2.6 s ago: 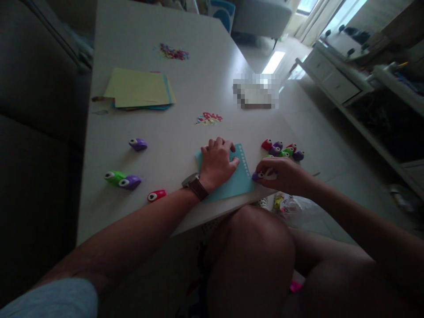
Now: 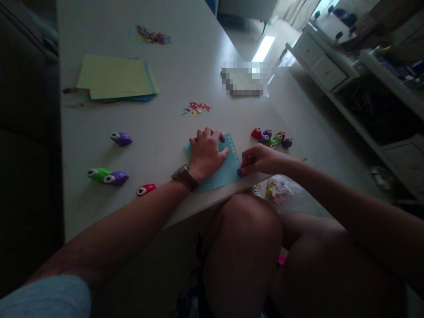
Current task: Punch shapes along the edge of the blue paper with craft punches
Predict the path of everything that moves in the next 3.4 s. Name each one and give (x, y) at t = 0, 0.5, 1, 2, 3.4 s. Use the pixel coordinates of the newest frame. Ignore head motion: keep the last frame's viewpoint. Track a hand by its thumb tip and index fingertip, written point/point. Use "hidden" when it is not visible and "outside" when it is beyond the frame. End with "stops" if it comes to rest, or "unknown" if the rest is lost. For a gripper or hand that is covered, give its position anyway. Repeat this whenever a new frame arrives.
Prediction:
purple craft punch: (242, 171) (249, 164) (264, 157) stops
right hand: (240, 174)/(245, 171) (249, 170)/(245, 163) (259, 163)/(255, 161) (245, 142)/(238, 141) (265, 147)/(261, 147)

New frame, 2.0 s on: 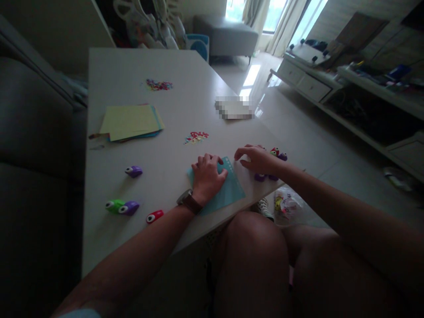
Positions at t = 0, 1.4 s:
right hand: (242, 161)/(236, 161) (261, 165)/(258, 165)

